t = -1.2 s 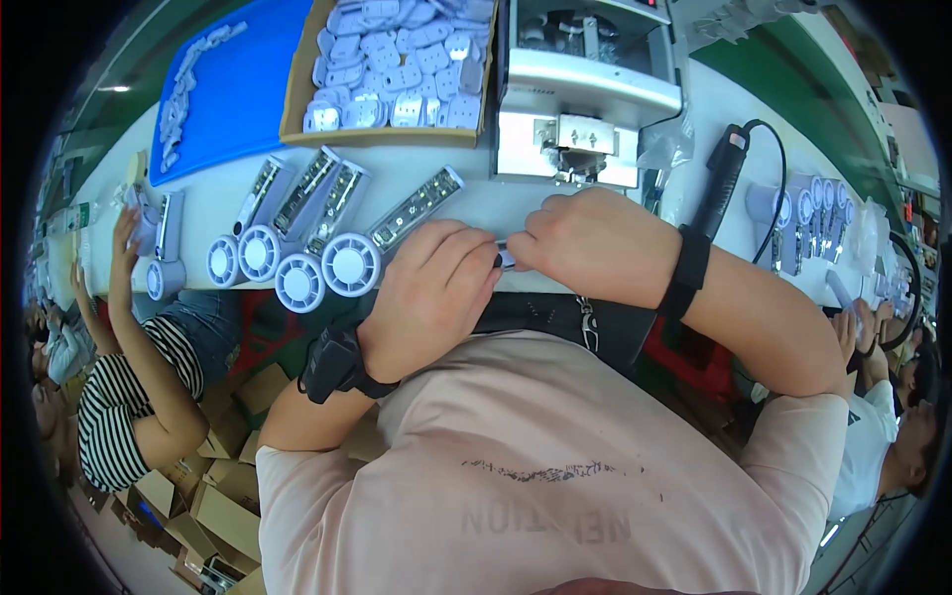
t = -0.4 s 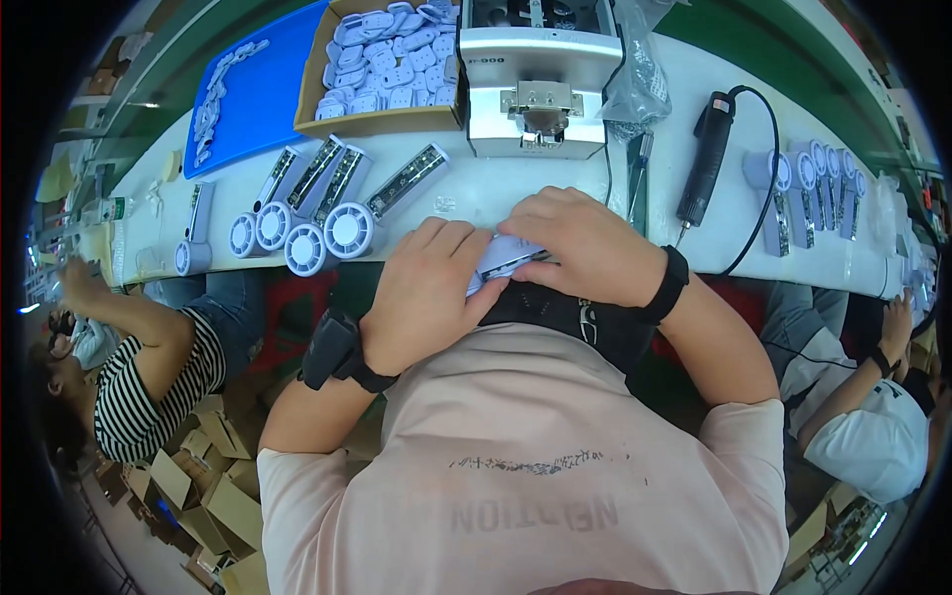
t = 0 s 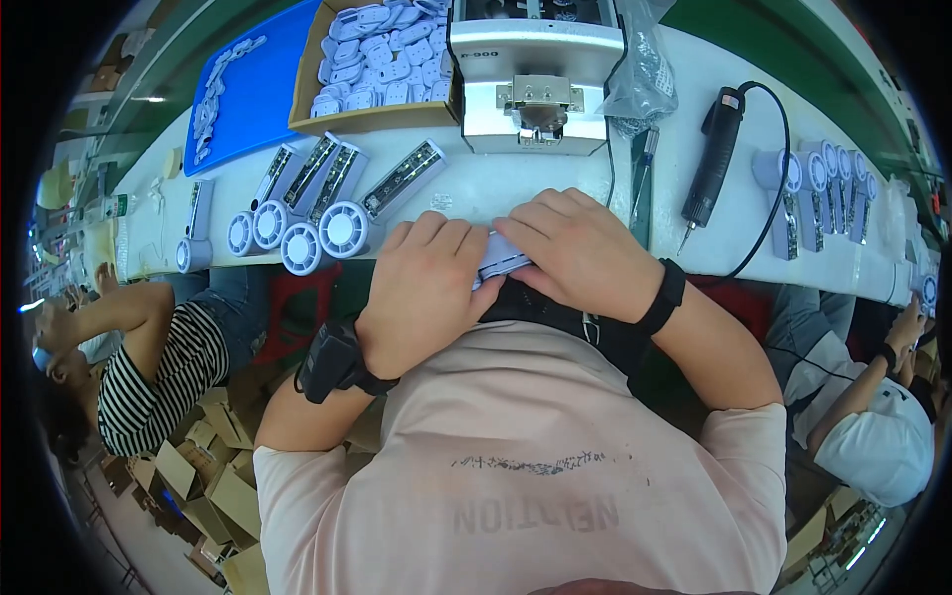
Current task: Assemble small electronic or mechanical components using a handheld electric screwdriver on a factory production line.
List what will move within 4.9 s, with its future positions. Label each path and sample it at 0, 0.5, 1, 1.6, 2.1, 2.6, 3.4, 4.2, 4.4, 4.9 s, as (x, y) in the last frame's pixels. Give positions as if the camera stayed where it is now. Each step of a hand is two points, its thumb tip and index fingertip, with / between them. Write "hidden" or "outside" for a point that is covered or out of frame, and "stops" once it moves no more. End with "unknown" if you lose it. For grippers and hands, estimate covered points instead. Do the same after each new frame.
lavender handheld fan body: (497, 259) (498, 272) (202, 229) (211, 209) stops
lavender handheld fan body: (379, 201) (379, 201) (403, 217) (471, 236) (534, 230) (516, 209) (506, 209) (515, 221) (522, 222) (519, 249)
small lavender cover with black button: hidden hidden hidden hidden hidden (260, 81) (550, 197) (519, 205) (517, 208) (525, 233)
left hand: (492, 282)/(486, 246) (439, 314)/(440, 253) (198, 256)/(185, 238) (196, 191)/(190, 177) (216, 116)/(217, 105) (260, 98)/(263, 72) (474, 232)/(487, 178) (501, 221)/(505, 198) (496, 225)/(503, 205) (507, 257)/(514, 212)
right hand: (527, 273)/(509, 232) (509, 296)/(487, 250) (391, 232)/(356, 194) (468, 254)/(443, 219) (540, 251)/(533, 212) (551, 218)/(549, 167) (573, 215)/(571, 185) (552, 225)/(564, 206) (542, 222)/(549, 199) (541, 258)/(534, 210)

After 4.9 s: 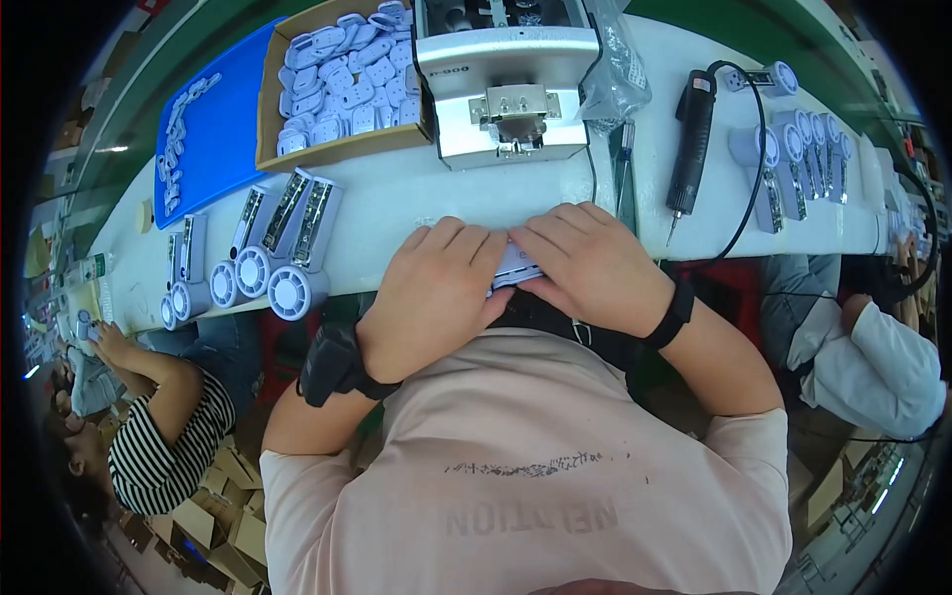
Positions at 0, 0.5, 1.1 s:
lavender handheld fan body: (507, 269) (510, 269) (475, 276)
small lavender cover with black button: (516, 260) (521, 258) (481, 267)
left hand: (501, 286)/(502, 241) (509, 289)/(505, 249) (464, 295)/(462, 253)
right hand: (535, 282)/(522, 236) (540, 281)/(521, 239) (512, 284)/(488, 243)

